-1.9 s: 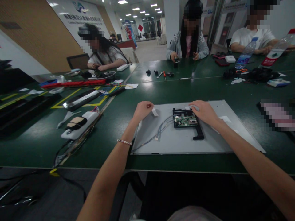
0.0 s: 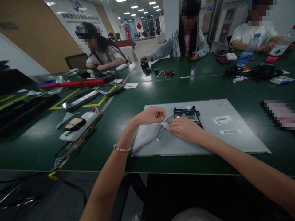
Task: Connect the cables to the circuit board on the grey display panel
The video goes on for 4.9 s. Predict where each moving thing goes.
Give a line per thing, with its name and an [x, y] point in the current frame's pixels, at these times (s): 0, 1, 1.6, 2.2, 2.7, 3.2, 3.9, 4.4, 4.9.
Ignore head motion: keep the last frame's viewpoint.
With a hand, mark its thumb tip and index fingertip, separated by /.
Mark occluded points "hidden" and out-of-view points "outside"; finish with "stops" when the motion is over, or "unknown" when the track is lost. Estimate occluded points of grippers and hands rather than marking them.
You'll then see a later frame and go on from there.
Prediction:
grey display panel: [197, 126] [197, 126] [197, 126] [190, 125] [168, 118] [155, 114] stops
circuit board in black bracket: [188, 117] [188, 117] [188, 117] [188, 117] [188, 117] [165, 108] [148, 102] stops
long white tape strip: [165, 124] [167, 127] [166, 125] [144, 93] stops
left hand: [162, 121]/[163, 120] [167, 128]/[163, 125] [168, 123]/[164, 119] [154, 100]/[152, 104] [150, 103]/[150, 105] unknown
right hand: [172, 130]/[170, 133] [171, 136]/[171, 138] [224, 130]/[215, 122] [225, 141]/[216, 125] [196, 132]/[193, 119] [179, 124]/[178, 114] stops

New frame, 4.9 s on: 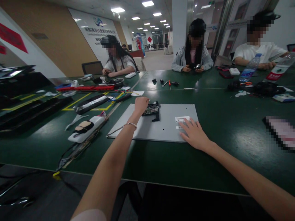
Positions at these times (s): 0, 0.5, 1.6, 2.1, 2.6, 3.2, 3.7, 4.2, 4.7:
grey display panel: [159, 122] [159, 122] [163, 124] [167, 125] [171, 126] [180, 130] [186, 133] [195, 135] [198, 138]
circuit board in black bracket: [151, 110] [151, 110] [151, 110] [151, 110] [151, 110] [151, 110] [151, 110] [151, 110] [181, 121]
left hand: [148, 100]/[150, 101] [154, 104]/[156, 102] [131, 111]/[129, 108] unknown
right hand: [180, 134]/[180, 124] [180, 133]/[180, 124] [185, 137]/[183, 126] [208, 110]/[206, 107] [215, 108]/[214, 105] [220, 108]/[220, 104] [222, 108]/[225, 104] unknown

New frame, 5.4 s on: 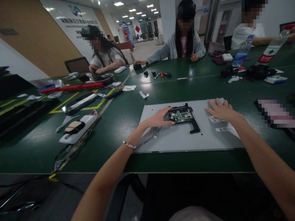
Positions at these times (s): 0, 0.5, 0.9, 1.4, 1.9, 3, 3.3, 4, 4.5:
circuit board in black bracket: [181, 116] [184, 118] [181, 123] stops
long white tape strip: [142, 95] [142, 95] [142, 95] [142, 95] [140, 96] [144, 104] [150, 109] [153, 113] [155, 115]
left hand: [173, 123]/[173, 107] [171, 122]/[171, 105] [151, 107]/[149, 103] [154, 110]/[151, 107] [154, 111]/[151, 109] [154, 112]/[150, 109] [142, 109]/[142, 109] [157, 115]/[156, 107] [159, 120]/[157, 108]
right hand: [206, 107]/[210, 101] [206, 108]/[210, 101] [206, 108]/[211, 101] [192, 104]/[192, 97] [147, 98]/[147, 96] [151, 102]/[153, 104] [158, 109]/[159, 111] [148, 101]/[148, 99] [147, 100]/[149, 98]

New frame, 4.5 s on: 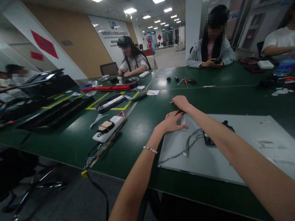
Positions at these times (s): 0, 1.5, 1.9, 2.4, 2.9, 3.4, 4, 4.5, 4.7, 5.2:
circuit board in black bracket: [212, 139] [219, 132] stops
long white tape strip: [183, 122] [187, 116] [187, 116] [187, 116] [186, 119] [191, 119] [195, 133] [196, 133] [196, 133] [198, 135]
short white tape piece: [172, 103] hidden hidden [218, 118] [221, 118] stops
left hand: [187, 127]/[184, 113] [211, 139]/[214, 127] [210, 138]/[215, 126] [210, 136]/[213, 124] [184, 116]/[186, 110] [184, 112]/[184, 112] [191, 128]/[191, 128] [189, 129]/[194, 132] [190, 128]/[197, 129] [194, 136]/[194, 132]
right hand: [173, 104]/[175, 102] [226, 121]/[220, 121] [224, 119]/[219, 119] [224, 121]/[219, 121] [226, 120]/[221, 118] [226, 122]/[219, 119] [206, 160]/[195, 144] [203, 159]/[195, 147] [202, 157]/[195, 146] [202, 156]/[195, 147]

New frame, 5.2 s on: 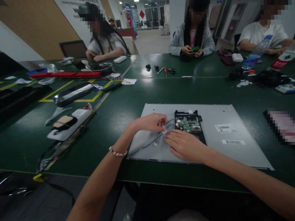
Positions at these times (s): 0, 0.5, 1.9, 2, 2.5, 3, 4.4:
grey display panel: [196, 133] [196, 133] [172, 130] [166, 129] [158, 125] stops
circuit board in black bracket: [188, 123] [188, 123] [188, 123] [188, 123] [188, 123] [151, 112] [147, 113]
long white tape strip: [164, 130] [166, 136] [138, 138] [138, 138] [138, 138] [138, 138] [137, 94]
left hand: [164, 131]/[164, 127] [165, 135]/[166, 127] [178, 161]/[182, 157] [177, 161]/[181, 155] [172, 154]/[174, 145] [162, 125]/[160, 113] [134, 98]/[136, 96]
right hand: [169, 149]/[163, 141] [173, 170]/[166, 150] [207, 156]/[207, 136] [199, 155]/[201, 134] [191, 153]/[190, 135] stops

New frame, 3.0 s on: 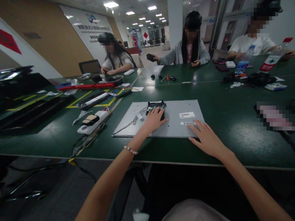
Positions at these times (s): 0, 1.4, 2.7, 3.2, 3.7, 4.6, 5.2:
grey display panel: [163, 118] [163, 118] [164, 118] [168, 121] [179, 123] [186, 125] [194, 127]
long white tape strip: [140, 117] [145, 96] stops
left hand: [166, 119]/[164, 110] [143, 100]/[144, 99] [139, 101]/[134, 98] [128, 110]/[127, 108] [134, 111]/[134, 110] [142, 111]/[142, 110] [149, 114]/[148, 110]
right hand: [190, 138]/[189, 126] [189, 139]/[188, 126] [194, 140]/[190, 128] [209, 123]/[206, 115] [226, 110]/[219, 107] [231, 113]/[229, 107] [223, 121]/[222, 113]

